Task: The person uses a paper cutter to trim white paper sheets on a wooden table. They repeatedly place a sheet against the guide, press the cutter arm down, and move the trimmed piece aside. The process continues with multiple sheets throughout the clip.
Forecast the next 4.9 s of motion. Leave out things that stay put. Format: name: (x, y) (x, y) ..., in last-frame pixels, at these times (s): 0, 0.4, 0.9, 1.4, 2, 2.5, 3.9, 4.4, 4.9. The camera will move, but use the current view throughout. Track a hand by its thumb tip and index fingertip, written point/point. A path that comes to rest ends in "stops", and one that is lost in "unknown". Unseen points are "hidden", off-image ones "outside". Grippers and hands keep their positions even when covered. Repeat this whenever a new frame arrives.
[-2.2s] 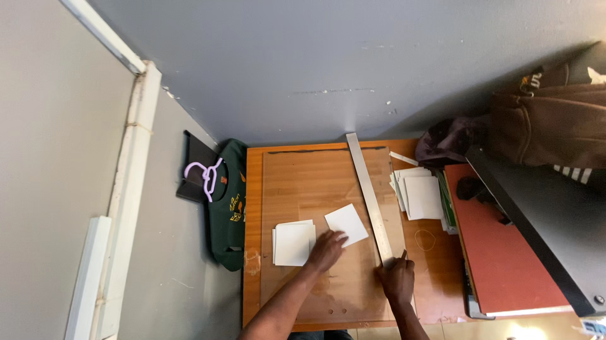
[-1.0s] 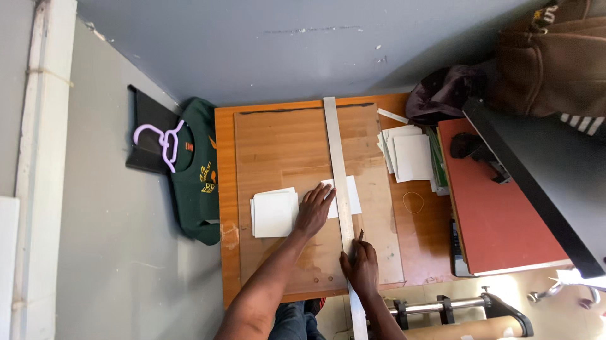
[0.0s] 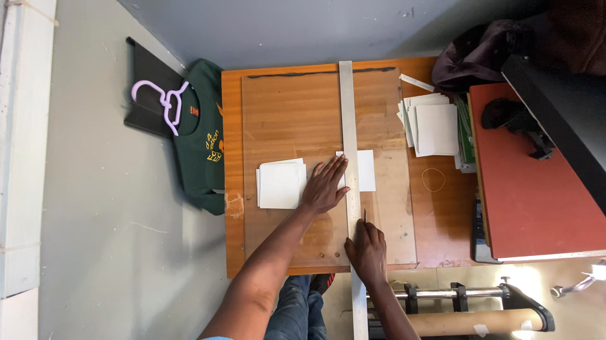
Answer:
utility knife blade: (365, 216) (366, 220) (365, 252) (364, 252) (365, 252) (364, 249) (357, 151) (360, 172) (362, 202)
left hand: (349, 187)/(346, 160) (349, 186)/(348, 162) (350, 185)/(347, 161) (350, 185)/(348, 161) (351, 186)/(347, 162) (345, 179)/(347, 160) (354, 201)/(351, 160) stops
right hand: (350, 240)/(359, 221) (348, 244)/(359, 223) (349, 276)/(359, 257) (350, 277)/(359, 256) (351, 273)/(359, 258) (349, 271)/(359, 255) (359, 158)/(358, 146) (362, 178)/(358, 167) (364, 212)/(364, 200)

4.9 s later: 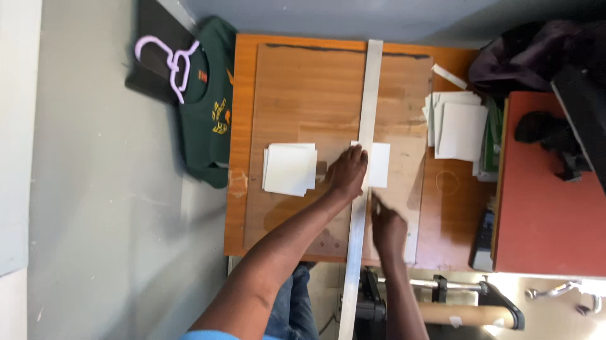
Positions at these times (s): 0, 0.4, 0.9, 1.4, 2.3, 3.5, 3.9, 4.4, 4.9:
utility knife blade: (372, 198) (383, 156) (375, 149) (368, 203) (400, 188) hidden hidden (401, 188) (401, 188)
white paper sheet: (370, 164) (370, 164) (370, 164) (370, 164) (348, 158) (359, 165) (358, 152) (336, 136) (321, 78)
white paper half-sheet: hidden hidden hidden hidden (388, 166) (385, 161) (366, 153) (337, 137) (323, 78)
left hand: (358, 195)/(364, 154) (361, 195)/(366, 152) (362, 193)/(365, 152) (359, 193)/(365, 153) (351, 163)/(348, 136) (360, 148)/(358, 150) (354, 130)/(357, 134) (335, 119)/(329, 112) (329, 73)/(331, 65)
right hand: (372, 209)/(374, 197) (380, 165)/(387, 152) (379, 152)/(376, 138) (369, 213)/(368, 199) (395, 198)/(401, 189) (381, 169)/(388, 157) (370, 157)/(374, 146) (355, 146)/(360, 127) (357, 165)/(362, 153)

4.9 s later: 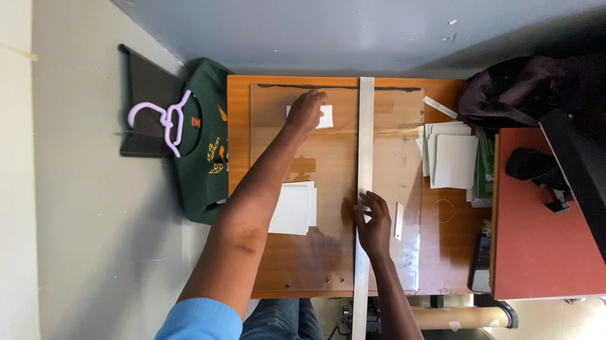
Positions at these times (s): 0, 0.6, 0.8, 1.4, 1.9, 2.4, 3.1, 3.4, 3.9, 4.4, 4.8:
white paper sheet: (290, 210) (290, 210) (289, 210) (341, 200) (358, 202) (366, 199) stops
left hand: (322, 112)/(324, 104) (287, 212)/(287, 182) (283, 212)/(280, 188) (327, 189)/(336, 182) (343, 202)/(343, 190) (351, 201)/(353, 188) (350, 200)/(359, 190) (352, 204)/(359, 189) (351, 204)/(358, 189) (357, 207)/(359, 188) (357, 208)/(357, 188)
right hand: (357, 208)/(361, 195) (370, 253)/(374, 242) (366, 267)/(370, 255) (350, 307)/(385, 299) (348, 321)/(364, 293) stops

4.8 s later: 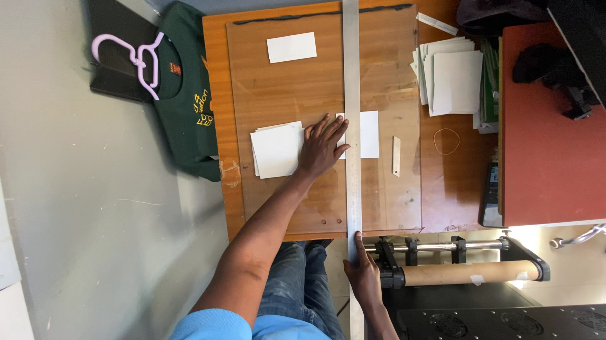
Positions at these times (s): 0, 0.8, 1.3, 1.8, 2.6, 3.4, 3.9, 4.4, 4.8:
utility knife blade: (396, 156) (396, 156) (396, 156) (396, 156) (396, 156) (396, 156) (397, 152) (366, 125) (362, 120)
left hand: (349, 144)/(346, 122) (345, 154)/(346, 122) (344, 156)/(346, 121) (344, 156)/(346, 122) (340, 153)/(346, 123) (353, 156)/(348, 125) (353, 133)/(352, 129) (351, 139)/(355, 122) (352, 158)/(356, 129)
right hand: (346, 265)/(359, 232) (342, 264)/(356, 232) (344, 266)/(358, 232) (346, 266)/(359, 231) (347, 268)/(359, 232) (368, 210)/(382, 208) (401, 161)/(400, 160) (369, 128)/(371, 116) (365, 123)/(362, 112)

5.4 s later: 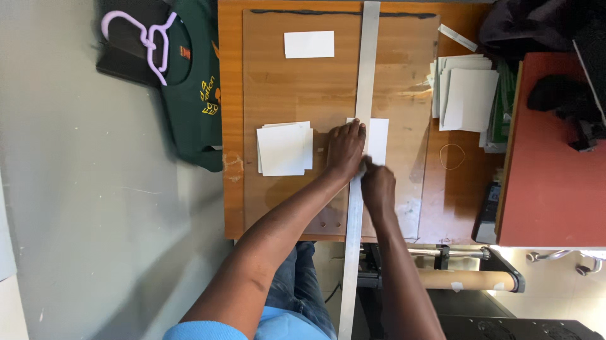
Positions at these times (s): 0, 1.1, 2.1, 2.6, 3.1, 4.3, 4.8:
utility knife blade: (364, 166) (371, 128) (407, 164) hidden hidden hidden (407, 170)
white paper sheet: (368, 142) (368, 142) (368, 142) (346, 140) (348, 136) (342, 122) (329, 105)
white paper half-sheet: hidden hidden hidden (377, 143) (379, 141) (393, 128) (364, 142)
left hand: (358, 147)/(362, 127) (356, 169)/(362, 130) (356, 173)/(360, 132) (349, 144)/(353, 120) (350, 141)/(355, 122) (342, 136)/(341, 105) (326, 115)/(320, 94)
right hand: (370, 169)/(364, 159) (377, 127)/(370, 121) (401, 165)/(413, 151) (374, 152)/(384, 128) (375, 149)/(390, 122) (392, 133)/(419, 104) (364, 141)/(369, 140)

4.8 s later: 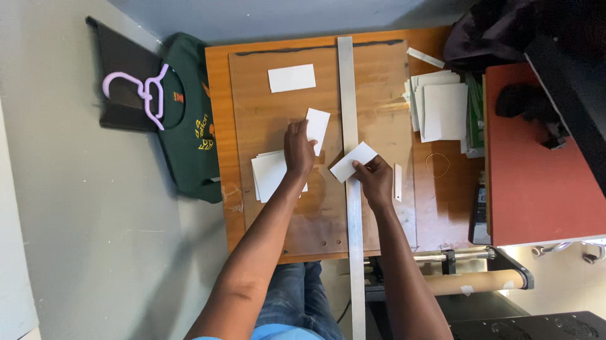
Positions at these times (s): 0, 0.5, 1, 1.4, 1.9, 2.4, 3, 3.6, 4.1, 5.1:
white paper sheet: (316, 130) (319, 134) (302, 93) (293, 80) (289, 86) stops
white paper half-sheet: (353, 161) (334, 152) (304, 95) (294, 82) hidden hidden hidden hidden hidden hidden
white paper sheet: (271, 174) (271, 174) (271, 174) (271, 174) (279, 178) (299, 176) (325, 166) (345, 170) (359, 170) (359, 173)
left hand: (315, 139)/(307, 121) (315, 144)/(311, 134) (289, 92)/(296, 82) (283, 81)/(280, 56) (278, 179)/(274, 156) (300, 160)/(300, 153) (321, 175)/(330, 162) (337, 169)/(338, 155) (348, 179)/(343, 157) (342, 175)/(342, 155)
right hand: (353, 160)/(358, 159) (333, 150)/(340, 153) (332, 147)/(345, 136) (364, 180)/(370, 175) (398, 193)/(401, 205) (396, 188)/(402, 190) (368, 206)/(375, 197) (353, 222)/(352, 203) stops

